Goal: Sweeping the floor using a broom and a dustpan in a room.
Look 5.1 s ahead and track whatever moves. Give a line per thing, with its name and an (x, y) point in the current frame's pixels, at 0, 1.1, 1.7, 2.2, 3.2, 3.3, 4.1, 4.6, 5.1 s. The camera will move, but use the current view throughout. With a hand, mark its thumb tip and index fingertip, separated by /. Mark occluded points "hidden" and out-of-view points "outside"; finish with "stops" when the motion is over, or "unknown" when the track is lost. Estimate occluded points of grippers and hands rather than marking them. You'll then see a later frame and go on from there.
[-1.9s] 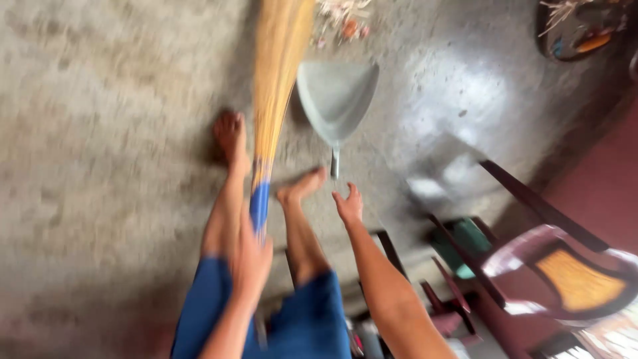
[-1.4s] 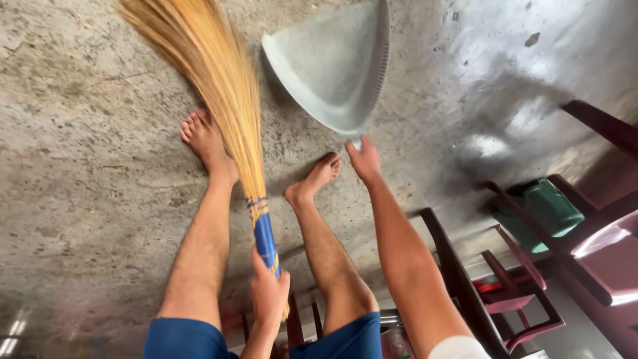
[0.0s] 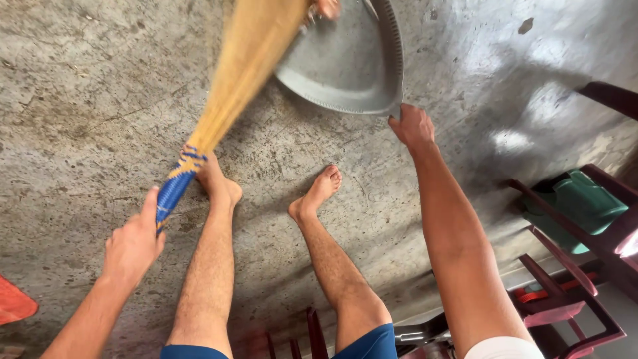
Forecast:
straw broom with blue handle: (221, 110) outside (247, 176) (137, 82) (169, 171) (129, 165) (238, 182) (220, 242) (131, 358)
grey plastic dustpan: (349, 62) (361, 109) (364, 115) (351, 153) (360, 187) (348, 198) (315, 216) (323, 233) (328, 329)
pile of onion and garlic scraps: (324, 10) (361, 124) (367, 139) (348, 169) (351, 199) (344, 214) (316, 231) (319, 248) (322, 356)
left hand: (164, 235)/(150, 186) (38, 75)/(47, 19) (99, 302)/(114, 252) outside outside outside (150, 266)/(154, 233) outside/(74, 349) outside
right hand: (393, 119)/(398, 115) (373, 167)/(380, 165) (364, 176)/(372, 174) (344, 205)/(350, 205) (334, 232)/(338, 230) (324, 244)/(330, 241) (300, 255)/(304, 253) (294, 266)/(299, 263) outside/(299, 354)

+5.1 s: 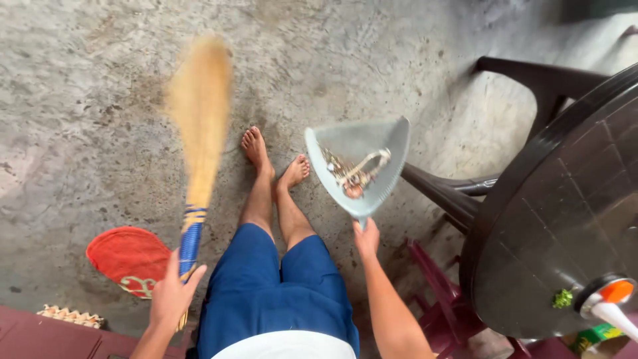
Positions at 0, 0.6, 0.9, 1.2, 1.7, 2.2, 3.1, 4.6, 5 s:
straw broom with blue handle: (200, 175) (273, 110) (260, 128) (339, 101) (226, 71) (141, 192) (187, 109) (204, 124) (251, 131)
grey plastic dustpan: (357, 165) (375, 218) (367, 204) (381, 202) (386, 150) (365, 80) (352, 74) (323, 73) (322, 73)
pile of onion and garlic scraps: (353, 177) (365, 226) (356, 213) (369, 211) (374, 164) (360, 101) (353, 90) (327, 85) (325, 87)
left hand: (199, 268)/(177, 250) (248, 161)/(235, 159) (234, 198)/(216, 183) (314, 139)/(303, 133) (236, 133)/(226, 137) (196, 250)/(201, 258) (198, 182)/(182, 178) (204, 193)/(187, 190) (221, 213)/(208, 204)
right hand: (354, 218)/(359, 217) (359, 273)/(360, 275) (353, 260)/(354, 263) (364, 257)/(365, 261) (378, 213)/(381, 214) (375, 147)/(384, 144) (382, 118)/(392, 115) (351, 109)/(360, 107) (351, 108)/(359, 106)

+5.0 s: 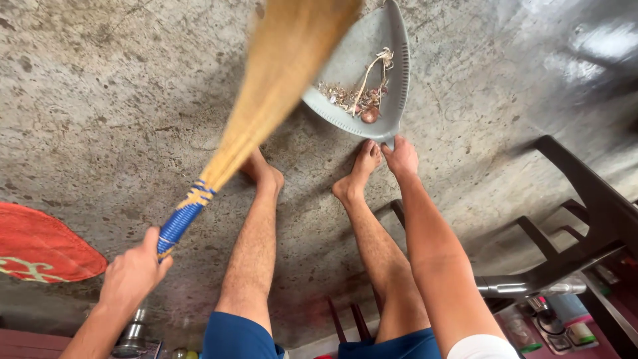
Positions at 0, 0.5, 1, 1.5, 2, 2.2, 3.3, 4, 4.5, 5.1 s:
straw broom with blue handle: (242, 135) (253, 194) (105, 195) (149, 96) (277, 83) (278, 100) (268, 170) outside outside outside
grey plastic dustpan: (364, 80) (352, 70) (364, 45) (376, 119) (371, 118) (375, 111) (413, 176) (398, 157) outside outside
pile of onion and garlic scraps: (359, 100) (358, 96) (356, 89) (365, 142) (364, 131) (367, 127) (398, 184) (383, 174) (379, 28) outside
left hand: (169, 258)/(151, 236) (148, 338)/(134, 316) outside (107, 283)/(71, 257) (189, 165)/(179, 134) (189, 177)/(181, 148) (182, 230)/(163, 209) (74, 127)/(36, 103) outside outside
right hand: (383, 145)/(391, 144) (369, 150)/(380, 144) (382, 170)/(398, 162) (371, 197)/(379, 194) (369, 170)/(374, 171) (370, 166)/(374, 166) (394, 237)/(402, 237) (383, 247)/(396, 245) (383, 145)/(401, 144) outside

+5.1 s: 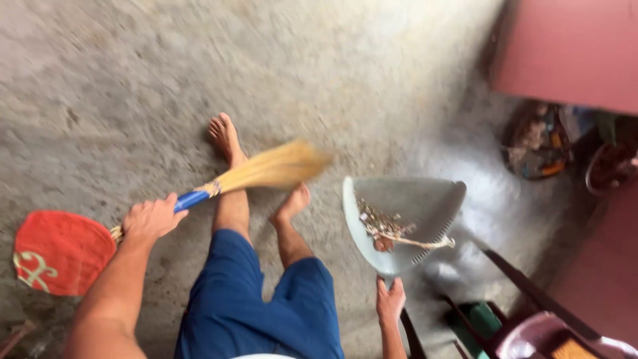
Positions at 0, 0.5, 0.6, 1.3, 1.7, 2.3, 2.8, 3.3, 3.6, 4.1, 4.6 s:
straw broom with blue handle: (239, 177) (187, 17) (225, 49) outside (146, 44) (86, 58) (44, 51) outside outside outside outside
grey plastic dustpan: (399, 221) (377, 145) (376, 126) (402, 29) outside outside outside outside hidden hidden hidden
pile of onion and garlic scraps: (384, 228) (359, 160) (358, 142) (388, 50) (371, 3) outside outside outside hidden hidden hidden
left hand: (185, 213)/(168, 203) (130, 70)/(102, 68) (149, 101)/(125, 93) outside (48, 50)/(26, 50) outside outside/(4, 102) outside outside unknown
right hand: (379, 272)/(384, 274) (353, 210)/(356, 221) (352, 194)/(355, 205) (408, 102)/(416, 97) (389, 57)/(398, 58) outside outside outside unknown

